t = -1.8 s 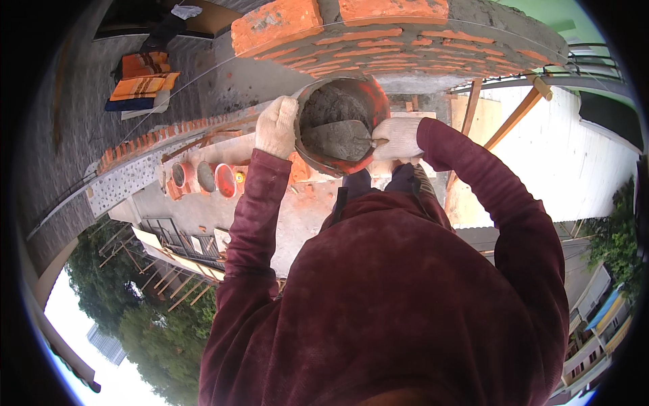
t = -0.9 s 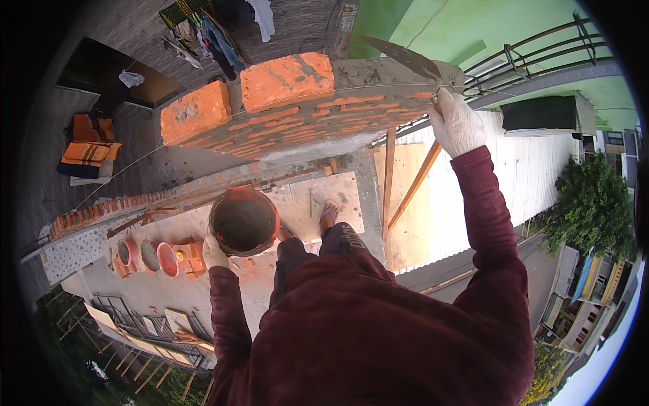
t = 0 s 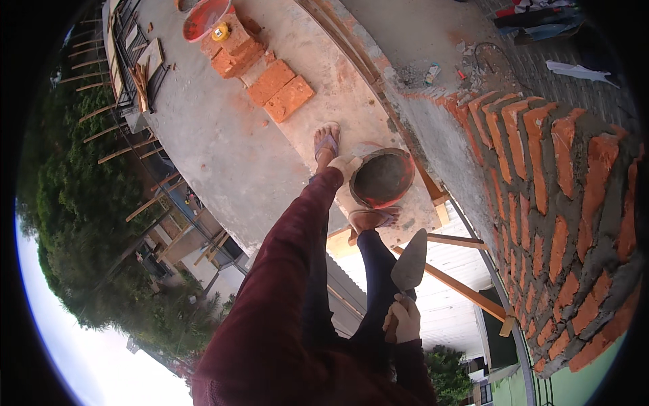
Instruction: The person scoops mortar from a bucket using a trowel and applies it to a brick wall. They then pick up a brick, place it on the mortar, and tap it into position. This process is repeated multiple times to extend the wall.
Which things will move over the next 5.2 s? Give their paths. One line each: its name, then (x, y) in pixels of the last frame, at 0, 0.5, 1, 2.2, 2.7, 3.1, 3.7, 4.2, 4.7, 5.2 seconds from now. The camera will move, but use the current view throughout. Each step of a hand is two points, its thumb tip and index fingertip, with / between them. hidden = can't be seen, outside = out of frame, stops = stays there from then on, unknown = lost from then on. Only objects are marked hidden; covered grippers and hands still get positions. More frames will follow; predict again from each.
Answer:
steel trowel with wooden handle: (409, 267) (385, 244) (388, 231) (387, 230) (403, 246) (584, 291) hidden outside (366, 357) (389, 354)
red mortar bucket: (381, 179) (363, 161) stops
orange clay brick: (289, 98) (289, 98) (296, 93) (307, 90) (296, 76) hidden hidden hidden (568, 368) (566, 359)
left hand: (359, 158)/(360, 162) (305, 112)/(283, 94) (307, 107)/(284, 86) (322, 102)/(296, 73) (254, 74)/(279, 62) unknown
right hand: (397, 304)/(396, 297) (374, 280)/(375, 276) (375, 266)/(377, 263) (375, 268)/(377, 262) (387, 294)/(389, 283) outside/(444, 367) unknown

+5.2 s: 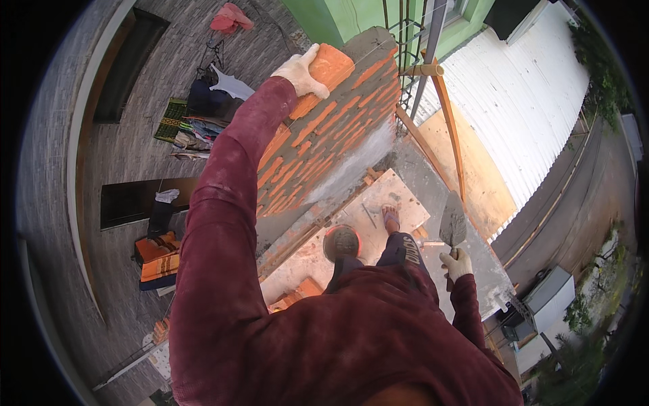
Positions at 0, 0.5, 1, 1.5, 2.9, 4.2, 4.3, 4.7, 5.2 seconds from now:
steel trowel with wooden handle: (452, 225) (426, 143) (299, 56) (292, 60) (299, 72) (292, 67) (295, 61) (321, 54) (315, 65)
left hand: (322, 93)/(314, 45) (312, 94)/(290, 59) (304, 102)/(277, 77) (303, 104)/(277, 78) (309, 103)/(282, 78) (304, 107)/(280, 77) (303, 107)/(283, 77) stops
right hand: (442, 256)/(448, 257) (426, 204)/(433, 189) (323, 101)/(328, 80) (313, 103)/(326, 87) (317, 99)/(327, 91) (309, 105)/(321, 93) (311, 104)/(325, 93) (331, 93)/(345, 87) (331, 96)/(342, 86)

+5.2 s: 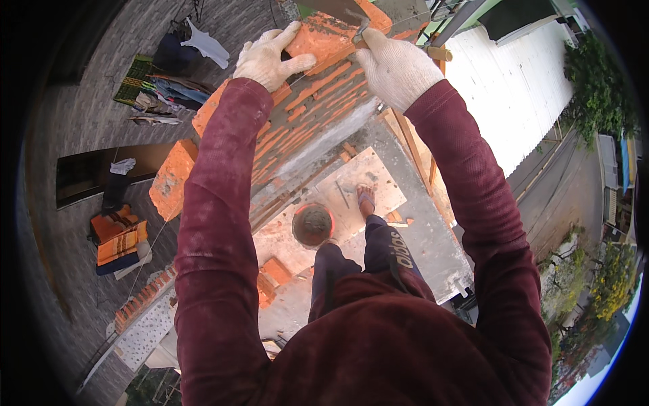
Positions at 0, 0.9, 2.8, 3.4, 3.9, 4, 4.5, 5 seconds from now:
steel trowel with wooden handle: (345, 12) (310, 14) (334, 124) (371, 84) (290, 111) (264, 132) (342, 76) outside
left hand: (313, 61)/(293, 23) (305, 61)/(280, 26) (162, 57)/(206, 26) (189, 277)/(207, 269) (219, 306)/(232, 302) (221, 303)/(235, 300) (248, 312)/(257, 308) (281, 308)/(289, 302)
right hand: (359, 54)/(371, 45) (311, 69)/(329, 67) (309, 195)/(308, 184) (372, 107)/(344, 112) (293, 135)/(266, 148) (267, 152)/(242, 169) (334, 148)/(347, 143) outside

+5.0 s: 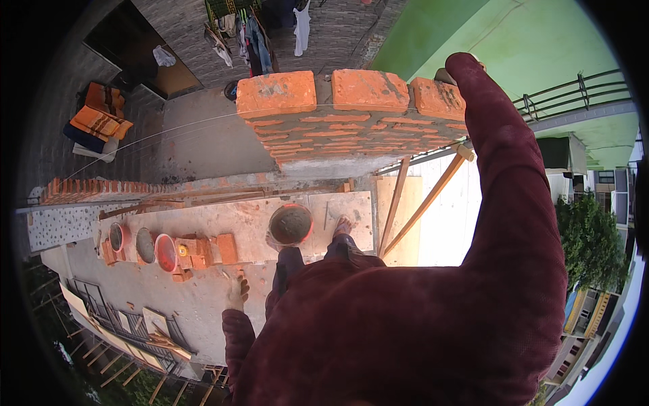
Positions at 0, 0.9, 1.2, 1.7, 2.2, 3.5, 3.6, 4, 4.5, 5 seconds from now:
steel trowel with wooden handle: (444, 75) (457, 69) (481, 102) (446, 225) (447, 218) (425, 193) (428, 192) (429, 109) (428, 77) (401, 72)
left hand: (235, 277)/(241, 277) (240, 218)/(236, 204) (317, 74)/(336, 57) (383, 86)/(398, 60) (384, 103)/(407, 69) (346, 99)/(378, 69) (346, 100)/(377, 68) (342, 102)/(351, 62) (345, 94)/(354, 66) (347, 96)/(357, 67)
right hand: (455, 77)/(457, 75) (484, 82)/(484, 79) (471, 151)/(472, 150) (426, 252)/(425, 253) (426, 246)/(425, 247) (412, 233)/(416, 237) (414, 231)/(417, 235) (426, 156)/(432, 149) (433, 91)/(433, 80) (406, 92)/(407, 90)

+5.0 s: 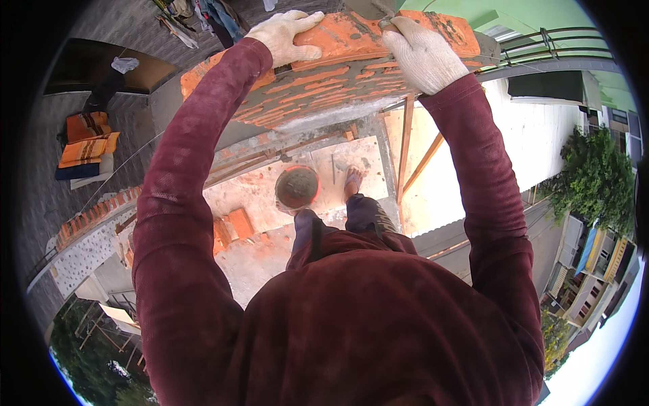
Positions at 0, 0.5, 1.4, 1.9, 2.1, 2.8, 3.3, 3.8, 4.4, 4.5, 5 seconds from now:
steel trowel with wooden handle: (373, 8) (370, 9) (357, 9) (331, 7) (347, 8) (475, 11) (437, 16) (439, 17) (443, 11) (441, 6) (446, 13)
left hand: (315, 50)/(319, 13) (315, 43)/(315, 7) (303, 49)/(293, 18) (299, 48)/(291, 18) (296, 49)/(289, 20) (391, 42)/(401, 17) (394, 64)/(408, 25) (390, 64)/(410, 27) (385, 66)/(406, 28) (383, 66)/(406, 29) (386, 62)/(402, 34)
right hand: (384, 33)/(387, 30) (395, 41)/(396, 35) (375, 41)/(380, 34) (340, 70)/(360, 56) (350, 63)/(366, 55) (476, 58)/(476, 54) (438, 55)/(442, 58) (444, 46)/(443, 49) (430, 44)/(439, 45) (431, 45)/(439, 43) (429, 48)/(437, 54)

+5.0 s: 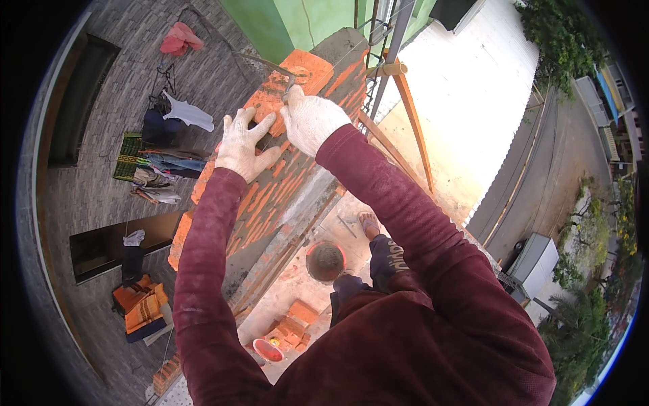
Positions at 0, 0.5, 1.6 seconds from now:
steel trowel with wooden handle: (272, 68) (311, 54) (254, 202)
left hand: (276, 152)/(269, 116) (272, 143)/(268, 114) (243, 91)/(259, 80)
right hand: (288, 114)/(304, 105) (323, 116)/(328, 104) (266, 224)/(244, 241)

